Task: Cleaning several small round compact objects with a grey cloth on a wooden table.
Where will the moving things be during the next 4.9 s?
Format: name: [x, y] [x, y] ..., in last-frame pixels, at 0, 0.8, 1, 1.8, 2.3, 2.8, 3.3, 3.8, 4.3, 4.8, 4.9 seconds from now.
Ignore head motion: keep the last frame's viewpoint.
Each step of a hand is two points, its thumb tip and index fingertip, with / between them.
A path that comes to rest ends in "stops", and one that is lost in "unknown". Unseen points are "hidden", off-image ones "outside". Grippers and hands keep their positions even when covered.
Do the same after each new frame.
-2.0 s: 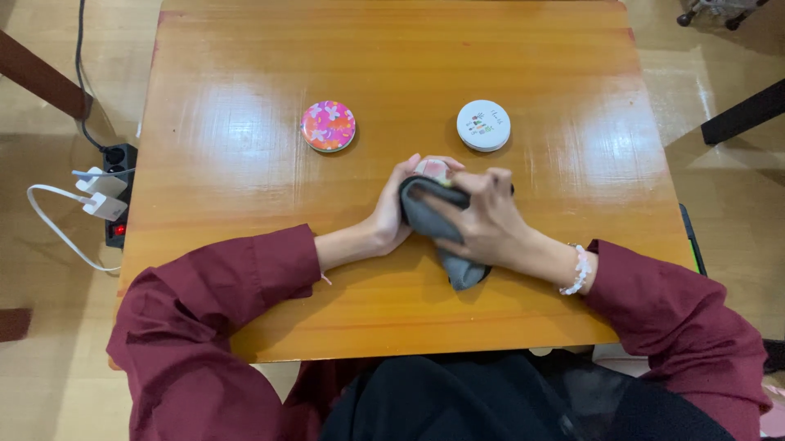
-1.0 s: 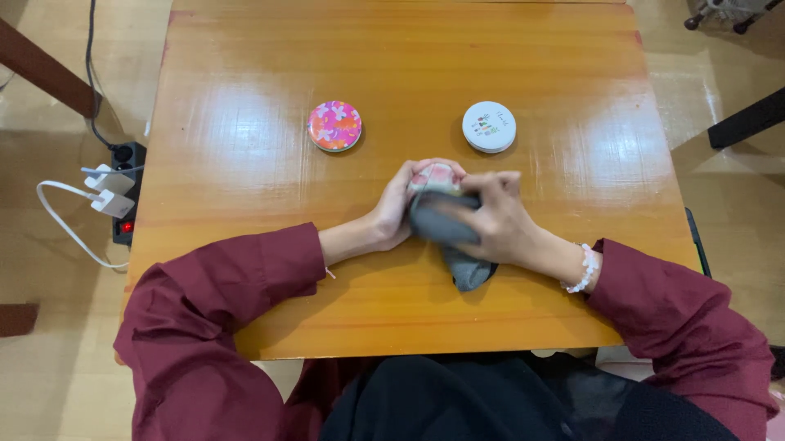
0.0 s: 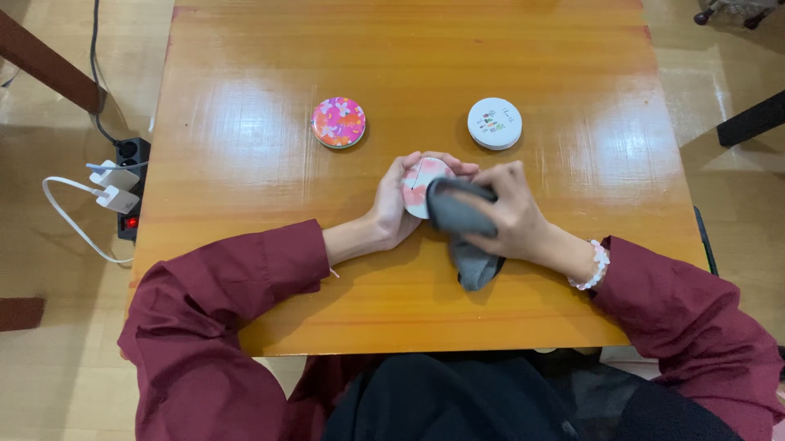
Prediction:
grey and yellow cloth: [466, 227] [465, 229] [461, 232] [459, 237] [469, 223] [469, 222] [460, 234] [458, 241] stops
left hand: [416, 151]/[454, 163] [414, 153]/[455, 165] [416, 150]/[455, 163] [411, 151]/[453, 159] [412, 151]/[456, 161] [420, 154]/[464, 166] [422, 154]/[467, 168] [424, 155]/[470, 171] [424, 155]/[472, 173] [427, 157]/[462, 176] [429, 157]/[462, 181]
right hand: [465, 235]/[451, 194] [463, 239]/[450, 201] [458, 241]/[442, 204] [463, 248]/[451, 215] [464, 226]/[457, 186] [463, 226]/[456, 186] [458, 245]/[443, 209] [453, 248]/[434, 222] [457, 252]/[434, 222] [455, 248]/[435, 216] [451, 253]/[429, 221]

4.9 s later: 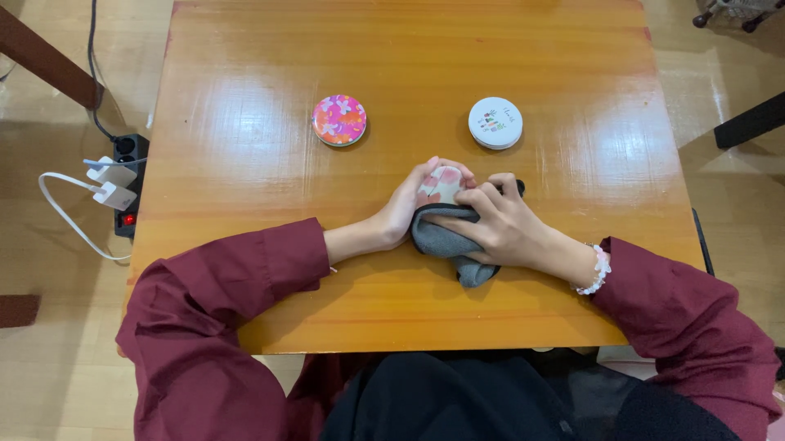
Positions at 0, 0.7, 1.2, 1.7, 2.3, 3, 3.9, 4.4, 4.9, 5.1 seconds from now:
white compact mirror with pale pink flowers: [439, 192] [446, 193] [442, 195] [431, 191] [426, 187] [427, 183] [434, 185] [433, 184] [442, 188] [439, 189]
grey and yellow cloth: [456, 236] [465, 224] [464, 222] [469, 216] [469, 215] [461, 234] [459, 229] [458, 231] [460, 222] [466, 213]
left hand: [432, 154]/[465, 178] [442, 159]/[486, 169] [432, 155]/[465, 182] [426, 158]/[472, 167] [417, 149]/[467, 156] [411, 147]/[455, 157] [423, 149]/[455, 164] [419, 146]/[449, 161] [438, 154]/[468, 170] [433, 153]/[472, 162]
right hand: [453, 251]/[432, 218] [460, 230]/[449, 190] [461, 233]/[454, 187] [463, 222]/[462, 177] [462, 218]/[460, 175] [465, 241]/[451, 211] [462, 244]/[438, 204] [464, 243]/[439, 207] [462, 235]/[444, 191] [459, 223]/[450, 169]

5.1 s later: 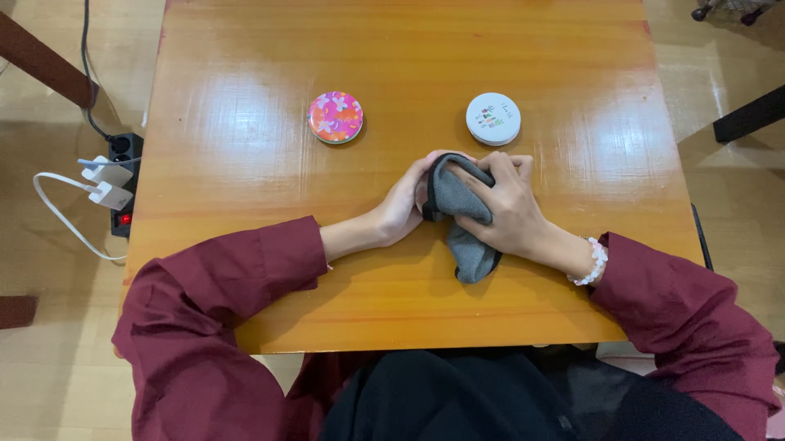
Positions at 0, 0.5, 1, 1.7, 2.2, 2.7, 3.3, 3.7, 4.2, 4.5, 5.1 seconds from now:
grey and yellow cloth: [465, 212] [467, 209] [464, 214] [463, 219] [482, 209] [465, 219] [452, 229] [455, 232] [457, 227] [470, 213] [469, 218]
left hand: [432, 151]/[471, 161] [431, 152]/[459, 164] [425, 144]/[468, 158] [421, 143]/[462, 156] [451, 181]/[471, 177] [418, 149]/[466, 162] [421, 145]/[464, 167] [434, 156]/[470, 176] [427, 150]/[472, 170] [422, 145]/[467, 160] [417, 140]/[465, 154]
right hand: [458, 221]/[449, 168] [457, 215]/[459, 165] [460, 225]/[457, 179] [459, 231]/[452, 188] [474, 195]/[479, 167] [456, 222]/[458, 180] [444, 244]/[428, 204] [449, 243]/[429, 209] [452, 242]/[440, 202] [460, 224]/[460, 172] [464, 232]/[458, 182]

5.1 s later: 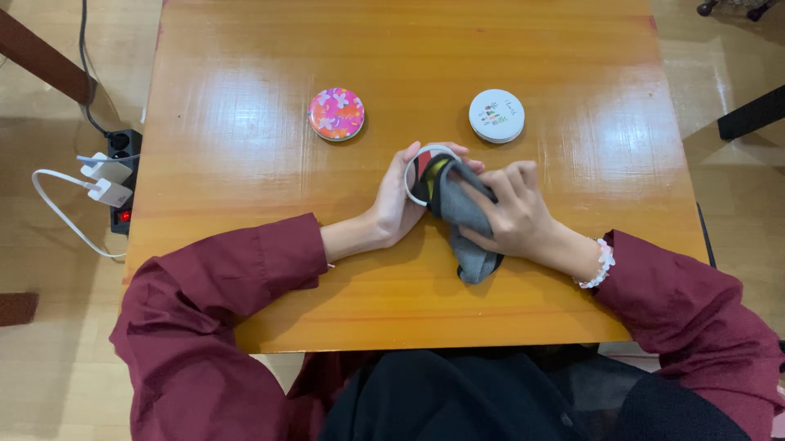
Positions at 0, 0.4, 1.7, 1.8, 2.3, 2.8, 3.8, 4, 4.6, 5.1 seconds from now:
grey and yellow cloth: [469, 216] [465, 220] [464, 231] stops
right hand: [463, 230]/[457, 179] [456, 227]/[455, 187] [462, 243]/[453, 210] [464, 243]/[454, 210] [461, 242]/[448, 208] [470, 247]/[447, 213] [468, 236]/[441, 226] [469, 238]/[443, 233] [467, 223]/[443, 216] [467, 221]/[449, 209]

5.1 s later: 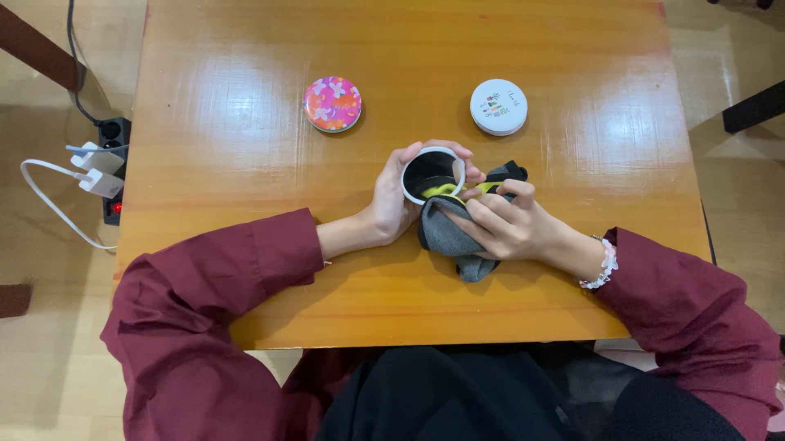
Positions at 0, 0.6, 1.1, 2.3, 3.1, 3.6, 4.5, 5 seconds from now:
white compact mirror with pale pink flowers: [433, 175] [433, 175] [433, 175] [435, 171] [433, 170] [368, 100] [338, 108] [328, 106]
left hand: [415, 139]/[465, 157] [415, 139]/[466, 155] [417, 139]/[466, 156] [417, 134]/[467, 148] [413, 132]/[465, 146] [394, 117]/[400, 73] [366, 127]/[367, 90] [490, 149]/[505, 81]
right hand: [469, 218]/[451, 205] [461, 235]/[451, 198] [457, 234]/[448, 190] [463, 235]/[457, 189] [462, 232]/[455, 185] [463, 241]/[448, 209] stops

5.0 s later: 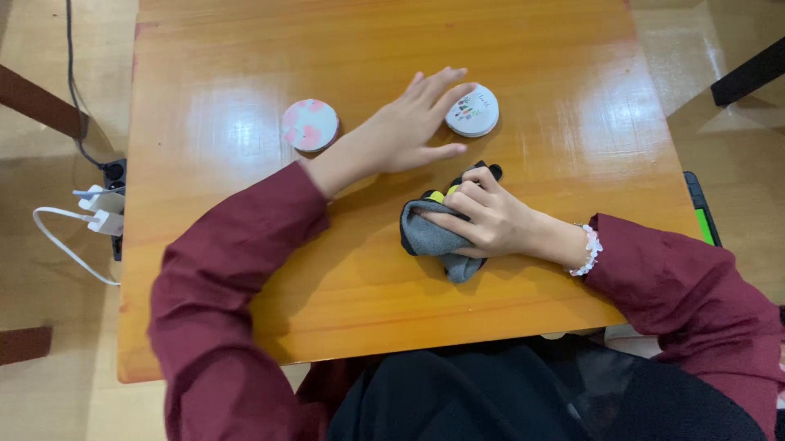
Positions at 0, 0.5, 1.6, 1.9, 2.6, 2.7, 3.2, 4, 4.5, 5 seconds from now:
grey and yellow cloth: [443, 228] [441, 229] [441, 204] [438, 218] [436, 226] [437, 226] [438, 223] [437, 211] [535, 135] [580, 128]
white compact mirror with small plant print: [471, 108] [468, 106] [423, 173] [424, 179] [424, 183] [424, 184] [425, 182] [428, 178] [417, 169] [398, 165]
left hand: [463, 151]/[470, 83] [475, 140]/[479, 60] [392, 150]/[438, 138] [398, 154]/[443, 143] [400, 157]/[448, 151] [401, 158]/[449, 152] [400, 158]/[447, 151] [403, 157]/[445, 143] [383, 150]/[428, 131] [360, 142]/[406, 125]
right hand: [446, 245]/[425, 215] [446, 248]/[423, 213] [435, 215]/[427, 162] [434, 234]/[415, 183] [439, 237]/[412, 201] [447, 237]/[415, 204] [449, 237]/[421, 199] [438, 232]/[419, 183] [539, 131]/[577, 71] [585, 148]/[601, 106]

